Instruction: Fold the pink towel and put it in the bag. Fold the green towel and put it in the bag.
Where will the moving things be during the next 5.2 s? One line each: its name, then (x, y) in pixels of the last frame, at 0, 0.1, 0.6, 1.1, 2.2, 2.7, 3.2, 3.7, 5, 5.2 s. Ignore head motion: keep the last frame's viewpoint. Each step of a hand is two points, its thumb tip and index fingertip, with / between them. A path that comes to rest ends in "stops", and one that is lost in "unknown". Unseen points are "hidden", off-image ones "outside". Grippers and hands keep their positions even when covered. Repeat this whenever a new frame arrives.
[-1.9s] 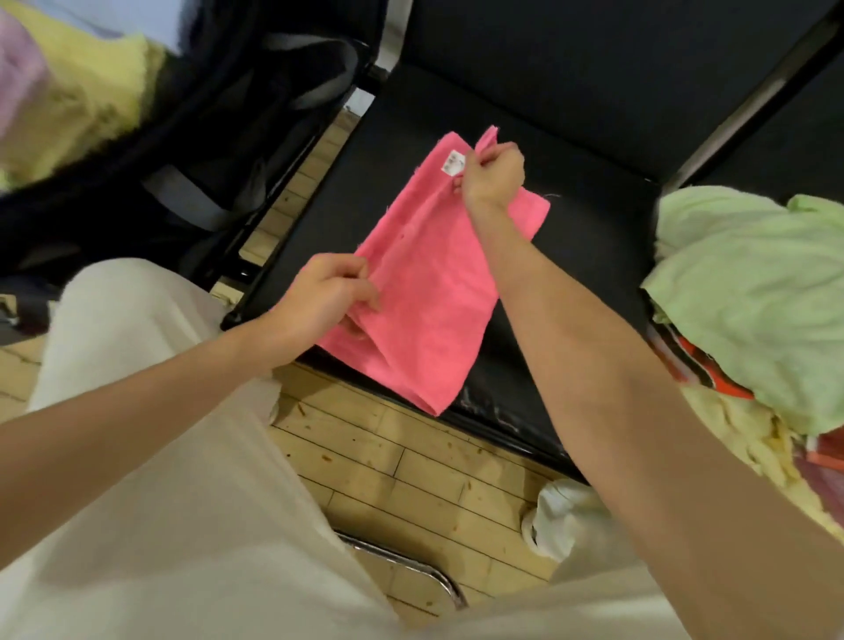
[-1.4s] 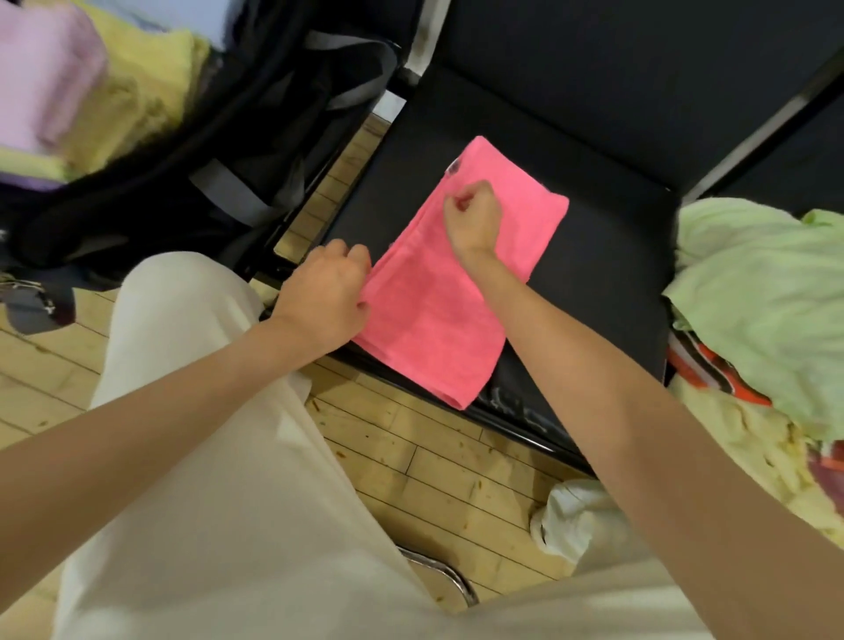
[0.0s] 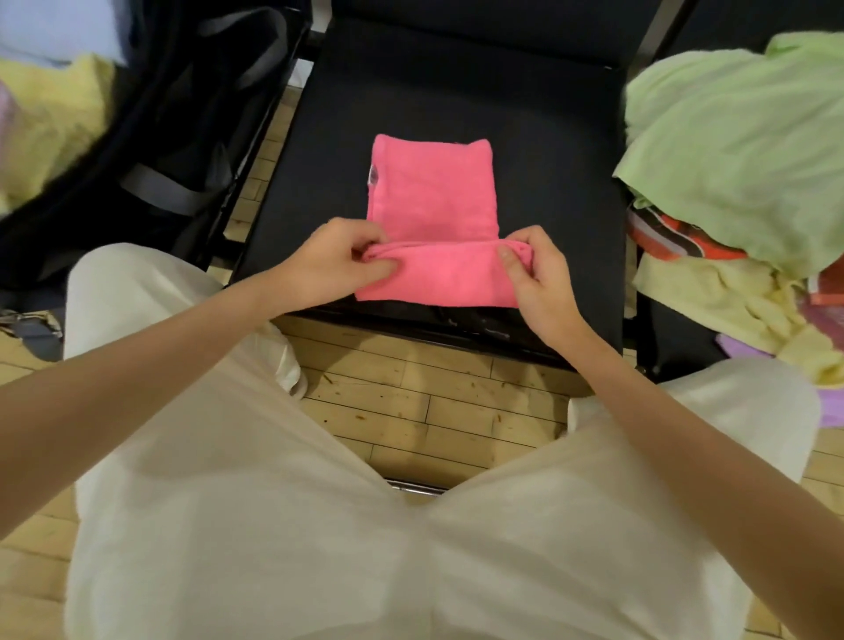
pink towel: (435, 227) (438, 224) (434, 218) (431, 218) (448, 212) (442, 229) (317, 153) (52, 1) (40, 74) (40, 74)
left hand: (395, 264)/(384, 270) (395, 233)/(393, 235) (384, 219)/(374, 210) (390, 280)/(398, 237) (387, 162)/(361, 149) (403, 219)/(370, 204) (237, 104)/(206, 108) outside (285, 102)/(278, 72) (443, 171)/(440, 134)
right hand: (503, 249)/(504, 255) (504, 230)/(509, 235) (483, 222)/(496, 223) (484, 271)/(477, 240) (505, 168)/(503, 181) (474, 228)/(497, 220) (356, 143)/(386, 100) outside (403, 120)/(423, 101) (588, 191)/(614, 165)

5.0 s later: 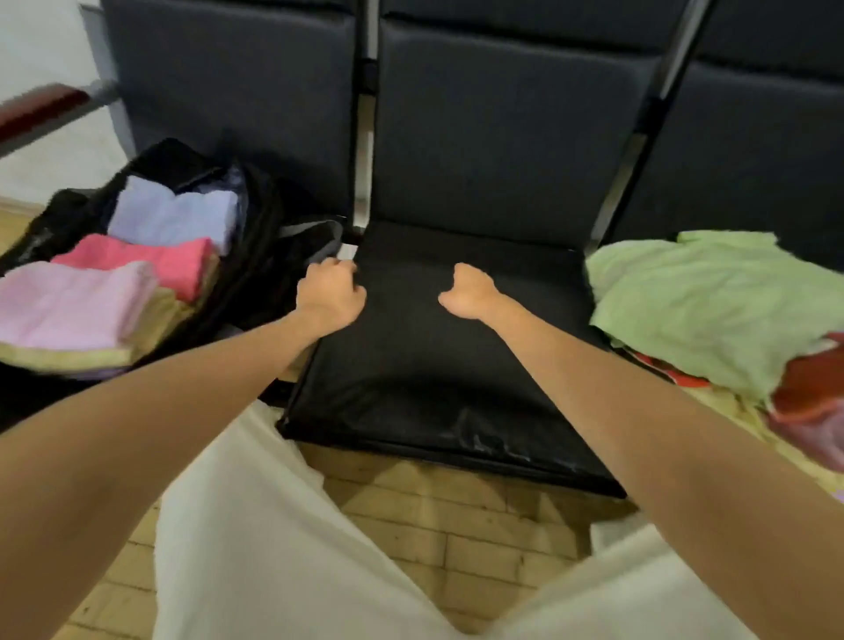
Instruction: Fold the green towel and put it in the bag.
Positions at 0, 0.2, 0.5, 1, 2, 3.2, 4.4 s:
plain light green towel: (712, 306) (712, 306) (712, 306) (730, 311) (539, 345) (499, 352) (497, 360)
left hand: (357, 285)/(351, 265) (469, 328)/(463, 302) (589, 351)/(591, 323) (627, 329)/(623, 313) (380, 344)/(380, 343) (383, 404)/(396, 401) (441, 296)/(454, 312)
right hand: (440, 295)/(451, 281) (580, 341)/(595, 322) (739, 391)/(740, 354) (763, 387)/(755, 368) (505, 396)/(502, 403) (547, 401)/(542, 409) (556, 394)/(560, 392)

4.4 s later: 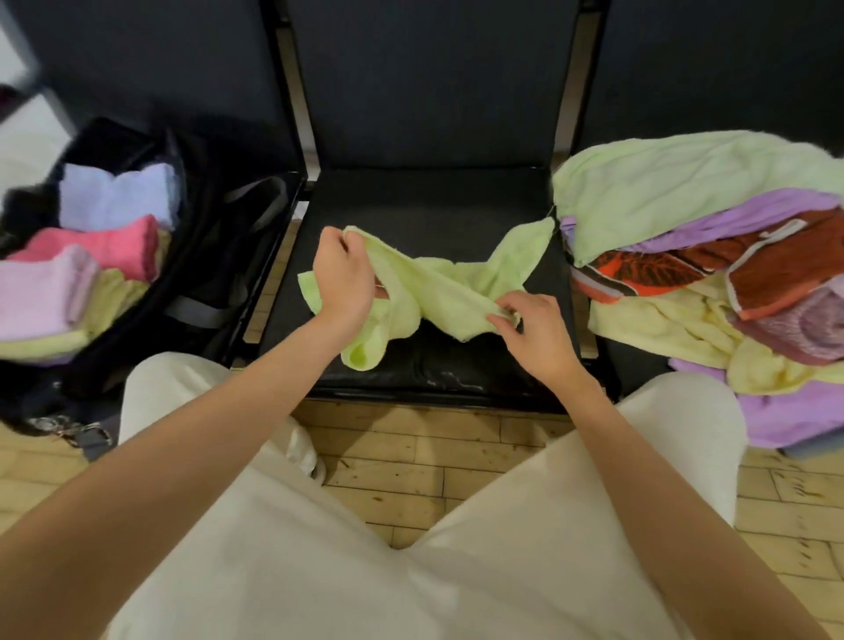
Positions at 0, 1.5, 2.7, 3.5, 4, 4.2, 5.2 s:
plain light green towel: (422, 290) (395, 310) (341, 202) (408, 108) (404, 249) (390, 291) (387, 286)
left hand: (345, 233)/(358, 248) (315, 225)/(328, 226) (76, 28)/(83, 56) outside (292, 254)/(297, 259) (280, 323)/(276, 335) (469, 340)/(457, 347)
right hand: (490, 317)/(496, 315) (421, 379)/(454, 371) (563, 91)/(551, 86) outside (518, 278)/(502, 273) (489, 337)/(478, 332) (501, 298)/(504, 299)

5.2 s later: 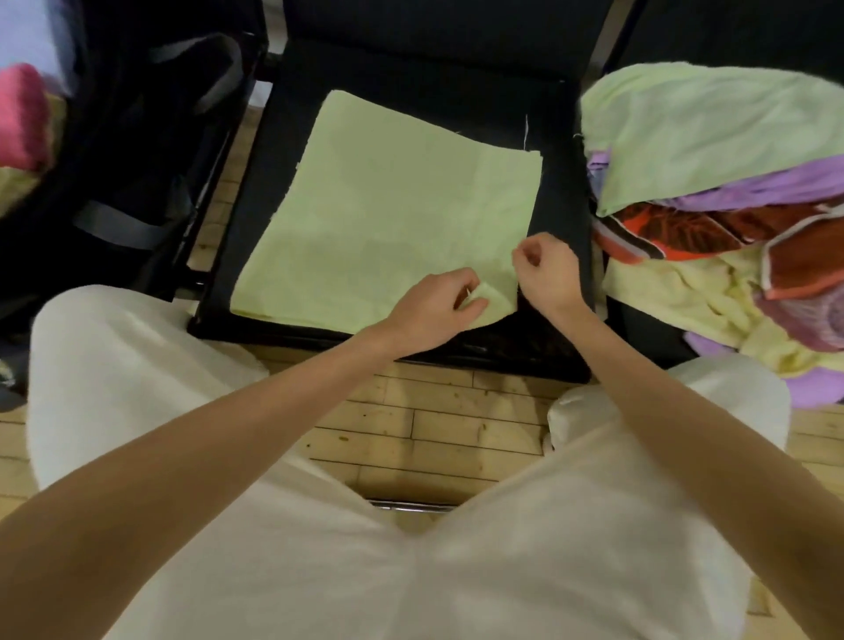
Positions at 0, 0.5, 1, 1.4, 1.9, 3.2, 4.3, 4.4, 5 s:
plain light green towel: (393, 222) (398, 221) (380, 227) (330, 235) (328, 239) (400, 260) (403, 240) (403, 240) (411, 247)
left hand: (485, 297)/(470, 304) (480, 312)/(459, 302) (422, 300)/(410, 309) (298, 284)/(278, 302) (277, 297)/(262, 280) (349, 316)/(343, 326) (373, 297)/(378, 262) (361, 303)/(376, 265) (366, 241)/(373, 228)
right hand: (519, 247)/(520, 248) (538, 192)/(558, 179) (486, 141)/(497, 147) (373, 121)/(377, 125) (357, 183)/(360, 177) (461, 286)/(459, 300) (436, 275)/(441, 251) (438, 308)/(438, 276) (470, 245)/(468, 253)

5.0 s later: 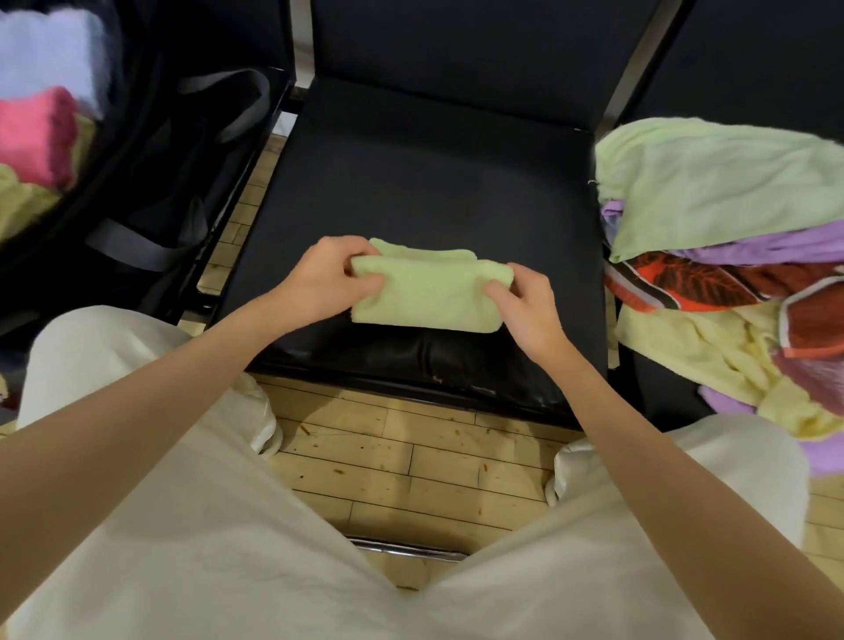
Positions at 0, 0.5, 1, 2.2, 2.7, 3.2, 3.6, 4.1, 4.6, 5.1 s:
plain light green towel: (427, 289) (428, 271) (405, 269) (66, 37) (68, 48) (29, 41) stops
light green towel with stripes: (719, 185) (719, 185) (719, 185) (719, 185) (719, 185) (719, 185) (719, 185) (731, 180) (745, 177) (649, 188)
left hand: (379, 276)/(387, 264) (381, 272)/(355, 230) (360, 271)/(343, 270) outside outside (341, 117)/(325, 88) (594, 238)/(604, 192) (660, 246)/(665, 218) (700, 185)/(700, 192) (579, 122)/(590, 138)
right hand: (484, 286)/(481, 294) (464, 275)/(477, 257) (439, 274)/(450, 265) (67, 53)/(58, 35) (98, 61)/(96, 28) (455, 167)/(464, 133) (750, 248)/(771, 199) (735, 246)/(739, 211) (754, 234)/(747, 211) (713, 199)/(705, 197)

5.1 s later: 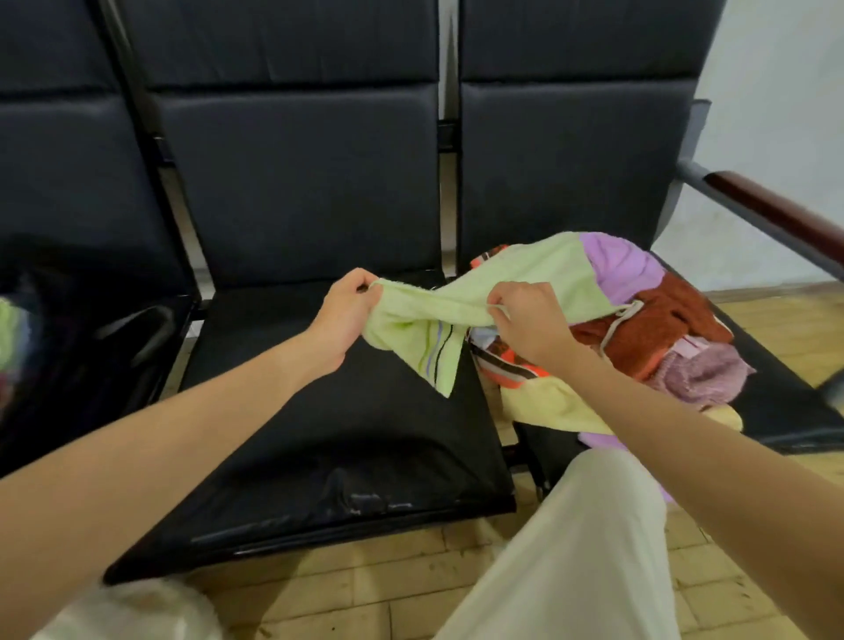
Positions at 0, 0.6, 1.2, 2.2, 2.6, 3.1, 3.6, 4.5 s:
light green towel with stripes: (481, 297) (333, 410) (319, 413) (258, 411) (256, 414) (249, 413) (267, 438) (262, 440)
left hand: (376, 285)/(388, 293) (184, 424)/(192, 432) (235, 433)/(231, 445) (90, 435)/(107, 422) (95, 435)/(113, 427) (76, 446)/(96, 432) (95, 486)/(99, 493) (84, 490)/(95, 491)
right hand: (492, 301)/(491, 301) (418, 392)/(421, 391) (383, 366)/(381, 368) (243, 481)/(247, 481) (229, 482)/(243, 471) (250, 486)/(256, 478) (375, 474)/(374, 477) (355, 507)/(358, 498)

